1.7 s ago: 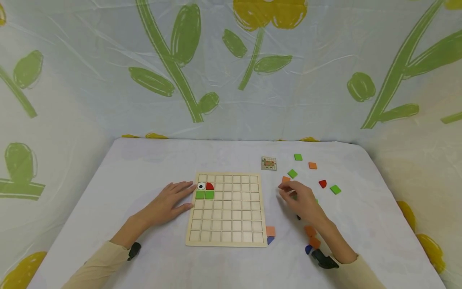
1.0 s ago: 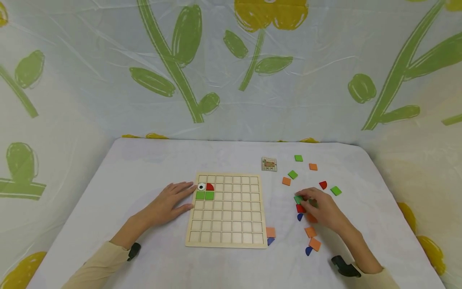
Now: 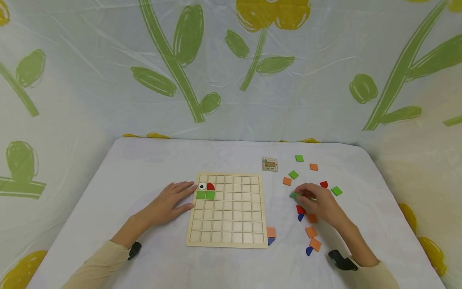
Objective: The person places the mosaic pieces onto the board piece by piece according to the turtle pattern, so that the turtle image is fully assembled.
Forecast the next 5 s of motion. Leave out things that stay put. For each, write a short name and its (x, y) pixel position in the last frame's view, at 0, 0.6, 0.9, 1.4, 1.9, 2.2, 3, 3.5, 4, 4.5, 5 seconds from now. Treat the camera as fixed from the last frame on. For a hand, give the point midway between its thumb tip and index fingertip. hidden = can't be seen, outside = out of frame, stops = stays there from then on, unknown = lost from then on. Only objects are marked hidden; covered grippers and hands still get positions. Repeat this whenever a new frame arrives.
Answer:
green square tile: (295, 195) (282, 188) (273, 186) (256, 185) (236, 187) (224, 189) (209, 201) stops
right hand: (298, 197) (286, 189) (277, 187) (259, 185) (238, 186) (227, 189) (210, 201) (209, 204) (211, 202) (227, 198) (248, 196)

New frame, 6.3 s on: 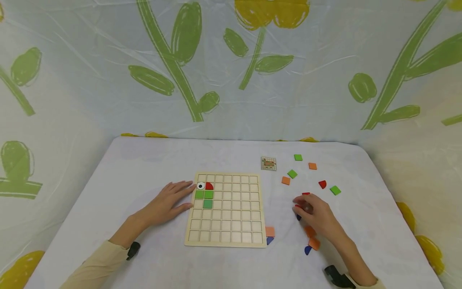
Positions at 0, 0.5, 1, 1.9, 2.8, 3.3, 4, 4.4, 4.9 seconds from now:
red quarter-circle tile: (298, 207) (297, 208) (297, 209) (281, 197) (248, 196) (230, 198) (209, 209) (206, 214) (206, 215)
right hand: (296, 207) (296, 211) (295, 213) (282, 201) (248, 196) (231, 198) (208, 208) (204, 210) (203, 213)

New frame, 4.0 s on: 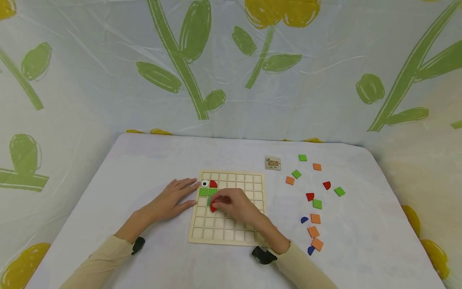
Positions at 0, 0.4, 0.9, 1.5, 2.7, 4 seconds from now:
right hand: (212, 206) (208, 208) (207, 211) (208, 212) (237, 194) (290, 180)

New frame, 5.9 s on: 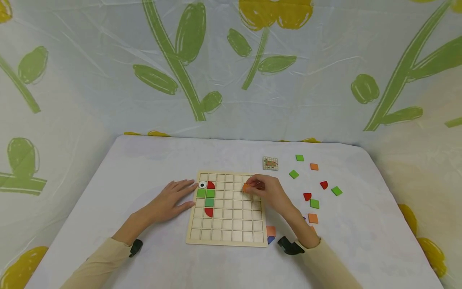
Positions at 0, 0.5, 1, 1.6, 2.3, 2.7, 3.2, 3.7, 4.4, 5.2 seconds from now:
orange square tile: (246, 188) (228, 195) (219, 201) stops
right hand: (247, 189) (228, 195) (219, 201) (218, 203) (231, 203) (246, 205) (264, 214) (268, 229) (273, 233) (275, 228)

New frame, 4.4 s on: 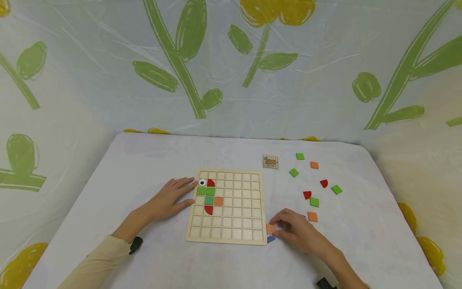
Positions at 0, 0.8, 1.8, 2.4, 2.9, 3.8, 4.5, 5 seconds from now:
orange square tile: (271, 229) (273, 224) (243, 208) (222, 209) (218, 211) stops
right hand: (273, 231) (275, 226) (244, 208) (222, 209) (217, 211) (218, 211) (239, 207) (264, 210)

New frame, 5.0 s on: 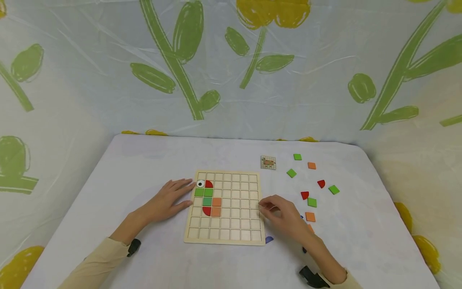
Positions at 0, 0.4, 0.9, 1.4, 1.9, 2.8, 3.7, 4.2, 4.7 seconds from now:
orange square tile: (312, 242) (312, 242) (312, 242) (312, 241) (313, 241) (310, 239) (287, 217) (274, 212) (257, 206)
right hand: (262, 210) (280, 214) (300, 228) (311, 241) (316, 245) (313, 240) (288, 220) (276, 214) (259, 209)

